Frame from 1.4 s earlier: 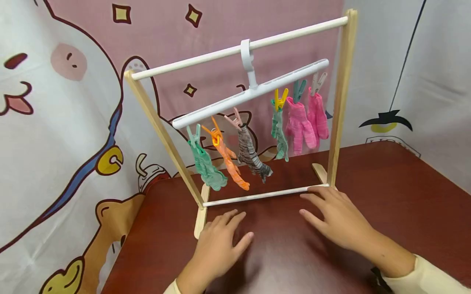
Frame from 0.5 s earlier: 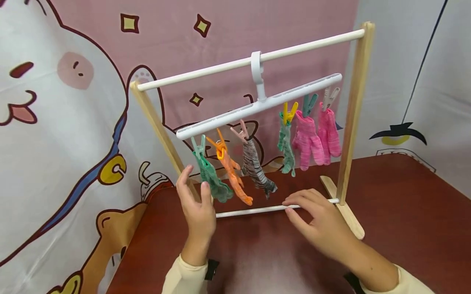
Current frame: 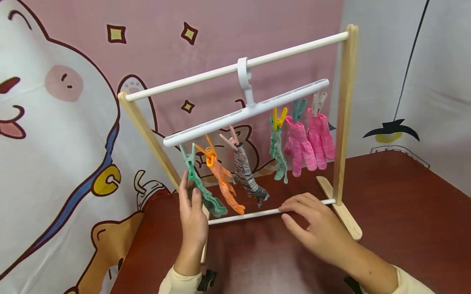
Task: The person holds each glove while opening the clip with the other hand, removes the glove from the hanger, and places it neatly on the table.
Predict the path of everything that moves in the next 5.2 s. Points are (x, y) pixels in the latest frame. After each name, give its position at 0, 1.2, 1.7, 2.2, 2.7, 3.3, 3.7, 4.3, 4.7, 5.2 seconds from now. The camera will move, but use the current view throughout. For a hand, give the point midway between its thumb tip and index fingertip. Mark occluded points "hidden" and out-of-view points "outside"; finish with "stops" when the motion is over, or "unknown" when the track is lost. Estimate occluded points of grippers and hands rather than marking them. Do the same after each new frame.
green glove: (207, 195) (245, 225) (248, 231) (249, 242) (249, 246) (253, 246) (256, 245) (255, 246) (256, 246) (255, 252)
mint green clip: (188, 156) (188, 156) (188, 156) (188, 156) (188, 156) (245, 197) (245, 197) (244, 198) (242, 199) (233, 197)
left hand: (198, 178) (240, 207) (248, 212) (250, 211) (244, 207) (250, 192) (253, 181) (250, 183) (248, 181) (238, 177)
right hand: (286, 215) (280, 219) (263, 206) (253, 219) (251, 225) (251, 226) (253, 225) (254, 224) (255, 224) (251, 232)

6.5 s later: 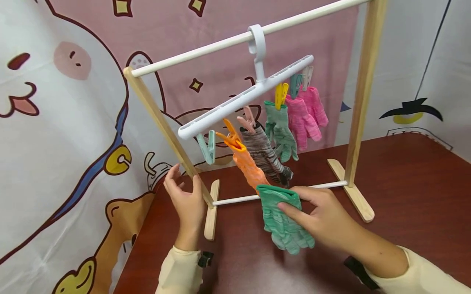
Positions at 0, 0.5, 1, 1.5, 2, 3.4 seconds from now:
green glove: (284, 218) (298, 220) (307, 217) (332, 205) (335, 209) (394, 186)
left hand: (192, 171) (204, 174) (206, 180) stops
right hand: (283, 206) (296, 208) (305, 203) (332, 189) (339, 191) (392, 159)

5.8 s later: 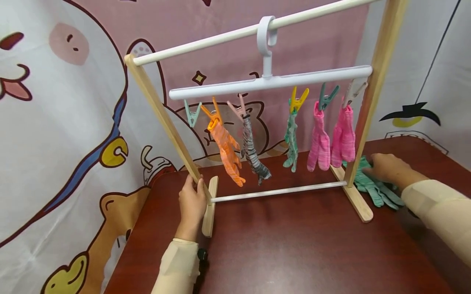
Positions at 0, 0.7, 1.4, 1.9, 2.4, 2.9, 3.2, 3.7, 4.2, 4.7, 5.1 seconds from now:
pink glove: (344, 136) (344, 136) (344, 136) (344, 136) (343, 137) (346, 146) (348, 148) (350, 155) (355, 160) (347, 173) (352, 176)
left hand: (207, 177) (207, 177) (206, 177) (206, 177) (207, 177) (207, 177) (207, 177) (207, 177) (206, 176) (190, 168) (252, 180)

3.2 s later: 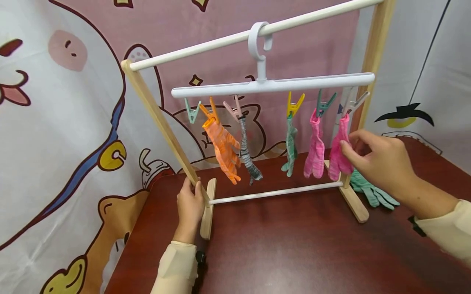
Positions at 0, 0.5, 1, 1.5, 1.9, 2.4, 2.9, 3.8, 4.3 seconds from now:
pink glove: (340, 149) (341, 157) (343, 162) (334, 174) (333, 178) (327, 179) (323, 184) (323, 193) (318, 196)
white clip: (353, 104) (353, 104) (353, 104) (353, 104) (353, 104) (353, 104) (353, 104) (353, 104) (337, 153)
left hand: (204, 179) (204, 179) (204, 178) (188, 171) (248, 181) (317, 188) (329, 197) (317, 196) (310, 201)
right hand: (351, 147) (353, 150) (353, 156) (344, 172) (340, 176) (336, 185) (330, 196) (362, 152) (336, 141)

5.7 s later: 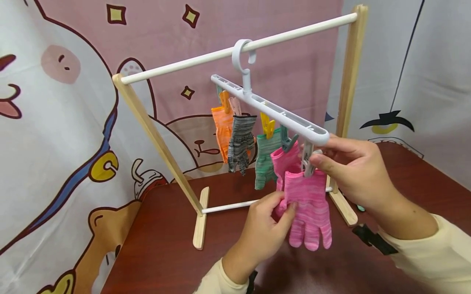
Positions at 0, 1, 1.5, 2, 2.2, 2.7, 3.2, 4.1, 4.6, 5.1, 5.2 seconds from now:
pink glove: (307, 207) (302, 217) (301, 223) (293, 227) (295, 225) (292, 213) (288, 205) (291, 204) (290, 206) stops
white clip: (308, 161) (307, 163) (304, 166) (305, 163) (307, 162) (311, 159) (331, 144) stops
left hand: (300, 206) (296, 212) (302, 205) (301, 202) (299, 201) (291, 197) (284, 192) (246, 182) (180, 174) (196, 184) (195, 185)
right hand: (315, 150) (313, 150) (310, 154) (313, 153) (314, 153) (315, 154) (305, 172) (298, 192) (297, 194) stops

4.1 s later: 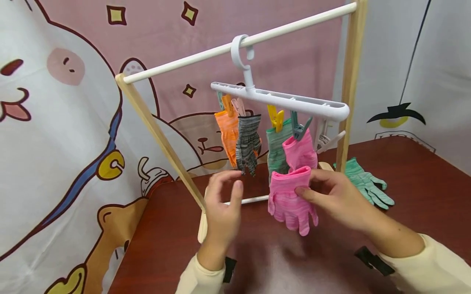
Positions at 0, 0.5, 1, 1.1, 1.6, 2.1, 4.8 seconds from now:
pink glove: (292, 199) (291, 201) (291, 204) (292, 203) (311, 203) (359, 187) hidden
left hand: (246, 178) (183, 172) (200, 180) (199, 182) (201, 184) (201, 183) (202, 180)
right hand: (299, 187) (298, 189) (296, 191) (296, 192) (316, 191) (363, 174) unknown

